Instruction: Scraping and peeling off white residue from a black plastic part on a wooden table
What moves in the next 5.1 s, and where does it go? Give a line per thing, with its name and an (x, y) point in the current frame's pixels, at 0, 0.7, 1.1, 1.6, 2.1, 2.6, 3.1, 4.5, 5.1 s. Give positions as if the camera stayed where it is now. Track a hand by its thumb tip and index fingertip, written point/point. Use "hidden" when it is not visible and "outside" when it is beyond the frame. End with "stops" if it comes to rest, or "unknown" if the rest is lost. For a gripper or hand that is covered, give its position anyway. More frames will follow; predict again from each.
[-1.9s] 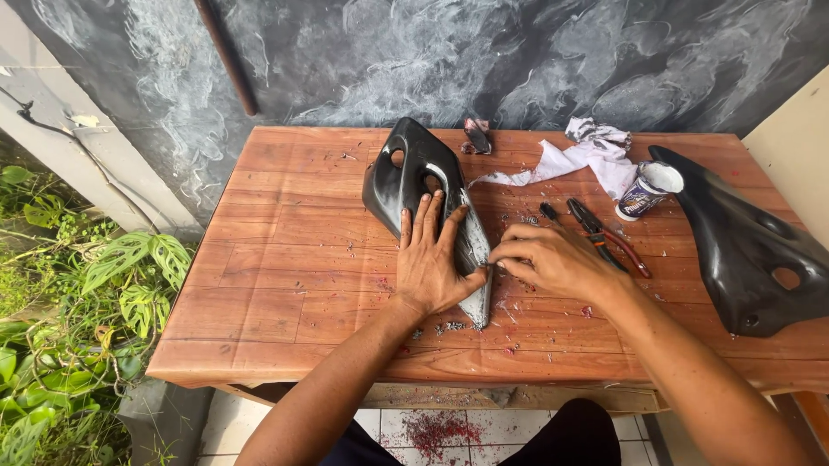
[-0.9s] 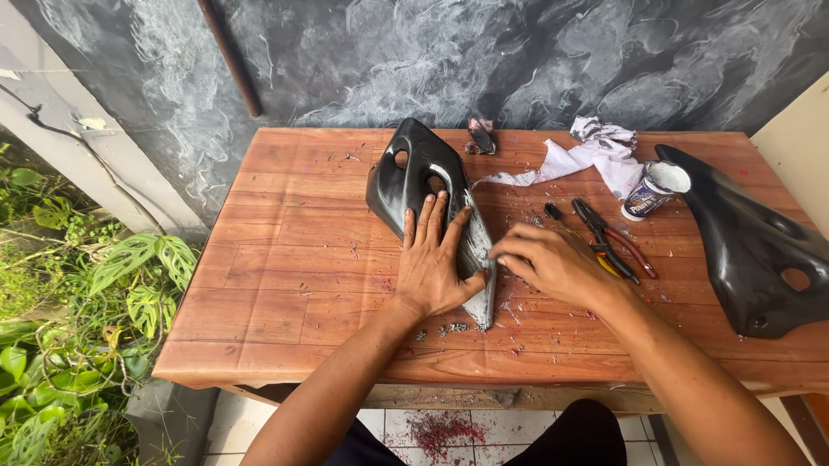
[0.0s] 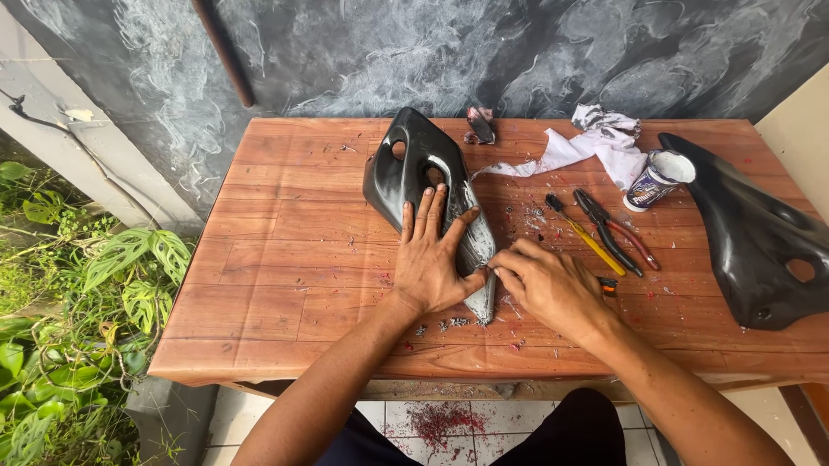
left hand: (485, 274)/(474, 209) (485, 280)/(474, 209) (484, 282)/(474, 208) (483, 272)/(476, 209) (481, 271)/(477, 210) (482, 285)/(476, 209) (482, 273)/(477, 209) (474, 259)/(476, 212) (472, 259)/(475, 212)
right hand: (507, 269)/(499, 262) (510, 270)/(501, 266) (510, 272)/(497, 265) (507, 267)/(492, 255) (512, 259)/(500, 253) (505, 275)/(492, 267) (502, 268)/(490, 256) (504, 259)/(491, 246) (500, 256)/(486, 244)

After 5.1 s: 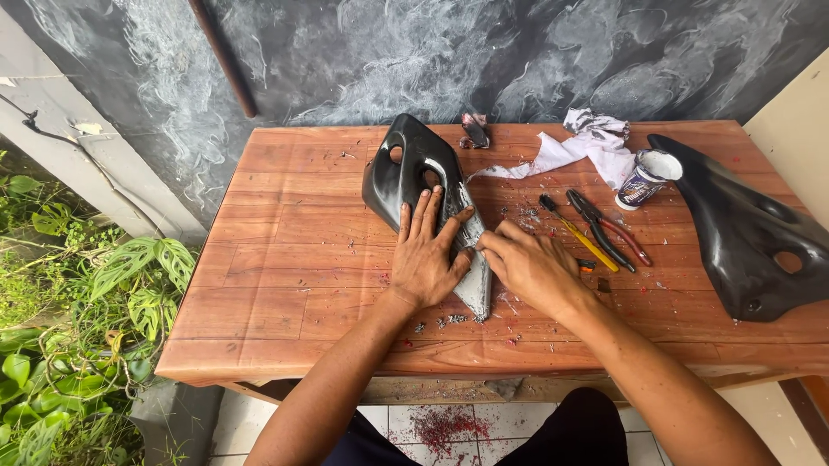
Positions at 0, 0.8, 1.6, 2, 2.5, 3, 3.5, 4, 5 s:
black plastic fairing with white residue: (430, 201) (433, 206) (438, 203) (444, 206) (449, 210) (446, 209) (429, 228) (425, 238) (456, 197)
small metal scraper blade: (473, 249) (509, 214) (501, 221) (497, 225) (499, 224) (497, 246) (536, 213) (577, 177) (515, 141)
left hand: (468, 254)/(470, 208) (467, 252)/(465, 220) (459, 248)/(455, 219) (448, 228)/(427, 192) (448, 239)/(440, 200) (460, 243)/(446, 207) (467, 271)/(467, 206) (511, 240)/(494, 183) (511, 151)/(464, 53)
right hand: (495, 250)/(482, 240) (518, 218)/(518, 219) (509, 251)/(493, 231) (488, 239)/(494, 211) (497, 237)/(498, 240) (472, 280)/(490, 242) (522, 266)/(518, 207) (543, 193)/(539, 182) (542, 152)/(518, 145)

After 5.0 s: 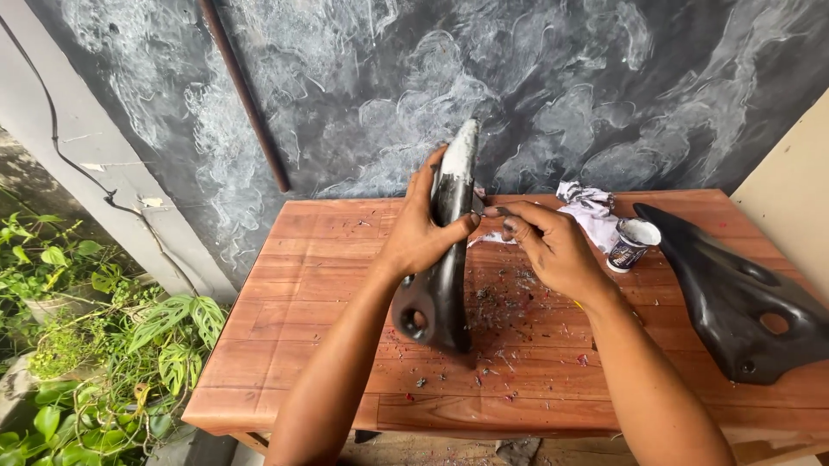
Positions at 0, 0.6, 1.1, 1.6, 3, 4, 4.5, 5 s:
black plastic fairing with white residue: (443, 256) (436, 272) (445, 290) (441, 315) (436, 320) (433, 322) (439, 324) (438, 327)
small metal scraper blade: (490, 212) (514, 203) (504, 209) (497, 232) (500, 230) (487, 247) (493, 245) (488, 261)
left hand: (484, 220)/(448, 148) (495, 242)/(488, 174) (501, 242)/(485, 191) (498, 256)/(480, 219) (478, 280)/(483, 234) (476, 284)/(481, 244) (481, 292)/(478, 243) (478, 294)/(481, 237)
right hand: (511, 221)/(493, 216) (519, 207)/(507, 207) (510, 213)/(499, 214) (505, 236)/(492, 232) (503, 247)/(491, 243) (492, 255)/(482, 251) (499, 252)/(489, 249) (495, 266)/(485, 263)

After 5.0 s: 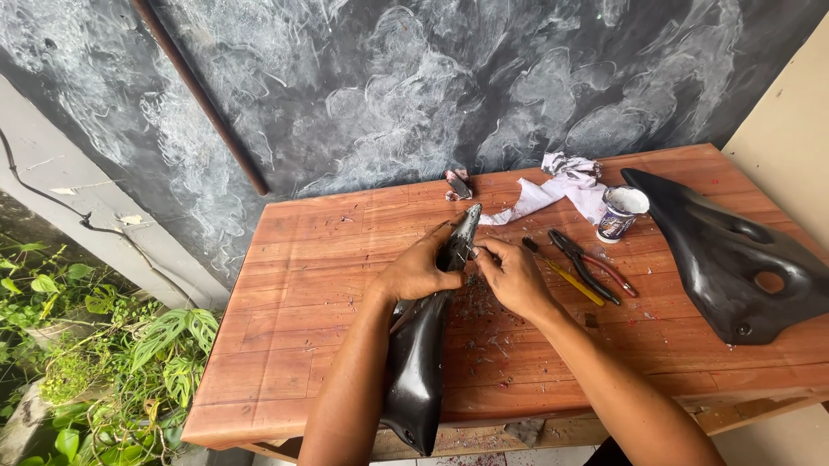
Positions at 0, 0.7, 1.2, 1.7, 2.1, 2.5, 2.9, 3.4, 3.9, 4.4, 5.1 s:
small metal scraper blade: (471, 250) (472, 241) (462, 269) (471, 243) (467, 265) (481, 247) (484, 247) (482, 256) (480, 247) stops
left hand: (463, 287)/(462, 227) (468, 284)/(462, 224) (462, 287)/(459, 227) (466, 287)/(462, 229) (466, 287)/(461, 228) (477, 299)/(466, 234) (478, 296)/(466, 242) (478, 297)/(465, 243) (477, 292)/(461, 237) (474, 296)/(461, 239) (473, 299)/(460, 241)
right hand: (479, 254)/(469, 253) (481, 246)/(472, 251) (471, 275)/(461, 275) (481, 251)/(472, 255) (474, 269)/(465, 269) (491, 254)/(483, 248) (494, 253)/(487, 247) (492, 261)/(482, 256) (493, 256)/(485, 248) (489, 262)/(479, 257) (491, 254)/(484, 249)

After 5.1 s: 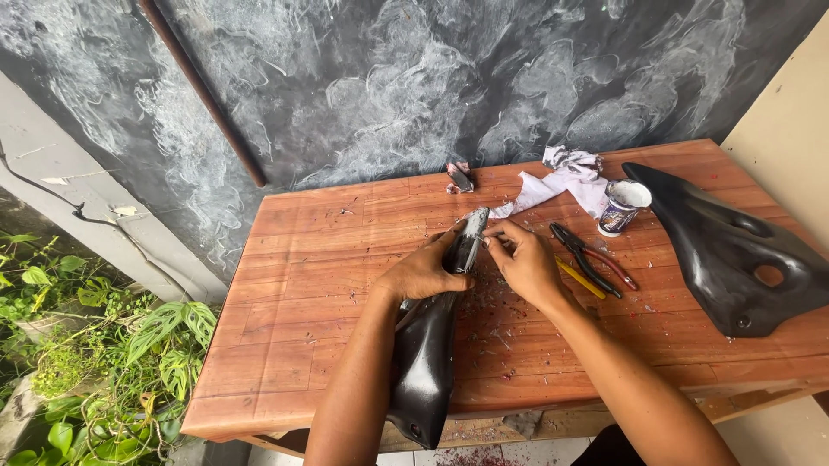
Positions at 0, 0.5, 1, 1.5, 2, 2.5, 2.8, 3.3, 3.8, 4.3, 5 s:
black plastic fairing with white residue: (434, 322) (440, 328) (438, 332) (450, 343) (450, 331) stops
small metal scraper blade: (478, 237) (478, 271) (486, 252) (488, 247) (482, 241) (480, 244) (479, 247) (477, 268) (476, 235) (476, 251) (479, 238)
left hand: (473, 288)/(459, 230) (486, 300)/(468, 238) (481, 299)/(466, 244) (491, 321)/(465, 254) (487, 299)/(456, 241) stops
right hand: (490, 243)/(483, 238) (487, 279)/(479, 273) (495, 256)/(488, 250) (495, 253)/(489, 246) (489, 245)/(483, 239) (487, 249)/(480, 243) (486, 254)/(479, 247) (486, 274)/(479, 270) (484, 242)/(477, 236) (487, 257)/(477, 251) (488, 243)/(484, 239)

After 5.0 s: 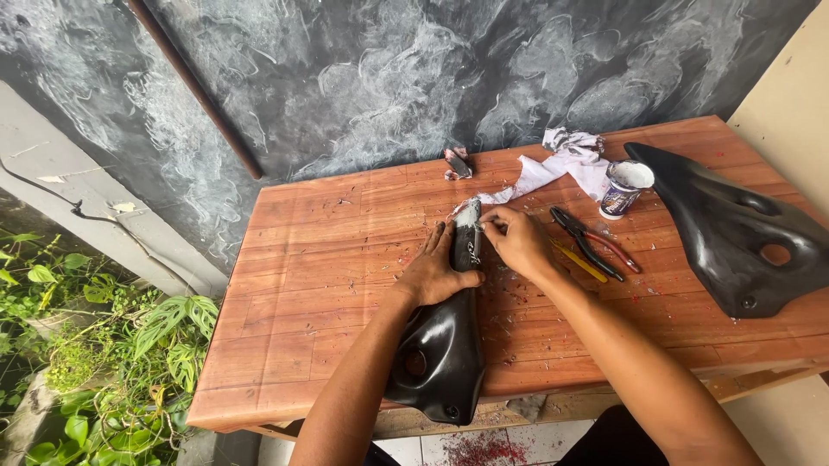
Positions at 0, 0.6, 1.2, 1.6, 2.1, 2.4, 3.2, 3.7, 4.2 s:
small metal scraper blade: (479, 224) (479, 233) (477, 241) (478, 227) (477, 251) (478, 247) (479, 228) (478, 246) (478, 226)
right hand: (489, 229)/(484, 225) (492, 240)/(484, 236) (488, 246)/(481, 241) (489, 234)/(482, 229) (490, 256)/(479, 251) (489, 251)/(481, 246) (491, 233)/(483, 231) (490, 248)/(488, 242) (494, 231)/(488, 226)

